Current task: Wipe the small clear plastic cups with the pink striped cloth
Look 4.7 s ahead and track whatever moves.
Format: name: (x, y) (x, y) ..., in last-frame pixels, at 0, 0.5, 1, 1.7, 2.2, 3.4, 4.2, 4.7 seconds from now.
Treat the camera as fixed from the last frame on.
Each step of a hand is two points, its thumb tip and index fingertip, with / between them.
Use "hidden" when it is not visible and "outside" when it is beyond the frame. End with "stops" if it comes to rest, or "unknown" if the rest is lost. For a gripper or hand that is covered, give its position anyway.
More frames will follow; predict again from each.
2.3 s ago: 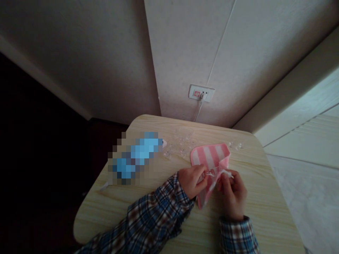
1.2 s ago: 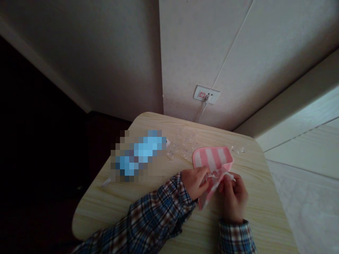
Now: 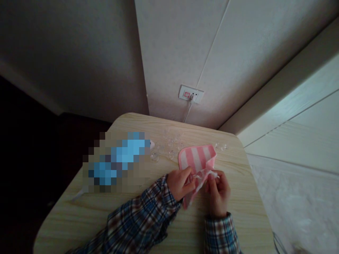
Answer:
left hand: (196, 182)/(192, 181) (195, 179)/(192, 182) (194, 179)/(195, 177) (199, 181)/(195, 177) (199, 179)/(195, 181) (197, 174)/(195, 179) (195, 171)/(191, 179) (195, 171)/(191, 181)

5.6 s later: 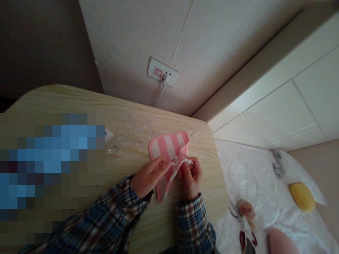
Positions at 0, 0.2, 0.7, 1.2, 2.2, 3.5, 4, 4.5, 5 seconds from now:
pink and white striped cloth: (168, 155) (168, 155) (170, 154) (170, 155) (170, 156) (178, 161) (174, 160) stops
left hand: (171, 163)/(166, 173) (172, 165)/(167, 174) (173, 168)/(171, 168) (169, 169)/(168, 169) (170, 170)/(168, 170) stops
right hand: (185, 163)/(184, 164) (186, 164)/(183, 164) (186, 163)/(184, 164) (184, 164)/(183, 165) (186, 167)/(184, 166) (204, 170)/(197, 164) (189, 168)/(186, 161) (184, 168)/(183, 164) (189, 167)/(193, 158)

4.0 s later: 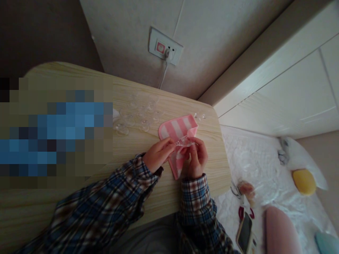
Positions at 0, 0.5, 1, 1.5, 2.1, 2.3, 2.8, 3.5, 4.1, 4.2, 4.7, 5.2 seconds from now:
left hand: (178, 145)/(174, 151) (177, 145)/(174, 152) (176, 145)/(173, 151) (176, 145)/(173, 151) (175, 144)/(171, 153) (174, 141)/(172, 151) (175, 145)/(175, 146) (174, 145)/(171, 151) (180, 153)/(177, 146) (181, 154)/(176, 147) (181, 151)/(172, 155) (177, 148)/(175, 144)
right hand: (194, 146)/(190, 140) (188, 146)/(188, 143) (194, 146)/(197, 138) (197, 144)/(192, 139) (188, 145)/(187, 143) (188, 145)/(186, 145) (187, 145)/(185, 145) (187, 146)/(185, 146) (192, 145)/(189, 145) stops

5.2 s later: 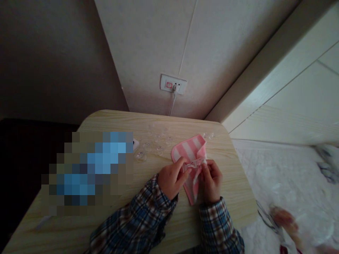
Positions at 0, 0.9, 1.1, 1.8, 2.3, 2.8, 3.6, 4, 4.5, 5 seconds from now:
left hand: (190, 170)/(188, 166) (190, 170)/(188, 171) (190, 171)/(188, 172) (189, 171)/(189, 170) (191, 172)/(189, 173) (189, 171)/(187, 176) (189, 171)/(188, 173) (189, 170)/(188, 173) (189, 167)/(188, 179) (194, 174)/(190, 173)

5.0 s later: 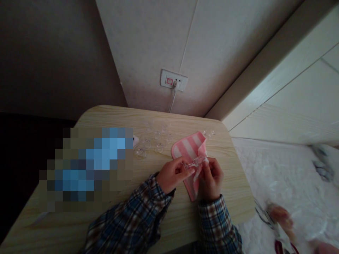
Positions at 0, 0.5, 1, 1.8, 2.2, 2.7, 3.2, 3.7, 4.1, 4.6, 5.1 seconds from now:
left hand: (194, 172)/(190, 170) (193, 170)/(188, 175) (192, 169)/(195, 179) (191, 169)/(194, 178) (192, 169)/(195, 178) (193, 170)/(194, 180) (194, 171)/(195, 180) (195, 172)/(190, 173) (191, 171)/(187, 174) (190, 168)/(187, 177) (196, 172)/(191, 174)

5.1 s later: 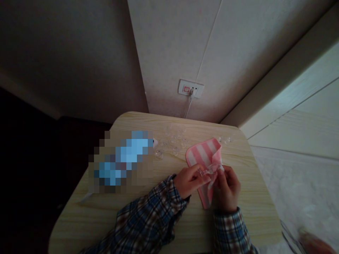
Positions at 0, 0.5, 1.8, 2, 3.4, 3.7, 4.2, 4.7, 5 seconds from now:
left hand: (211, 178)/(206, 180) (210, 179)/(209, 189) (209, 175)/(204, 176) (209, 174)/(203, 180) (205, 175)/(204, 173) (206, 178)/(203, 176) (208, 181)/(202, 185) (208, 179)/(203, 184) (209, 182)/(202, 184)

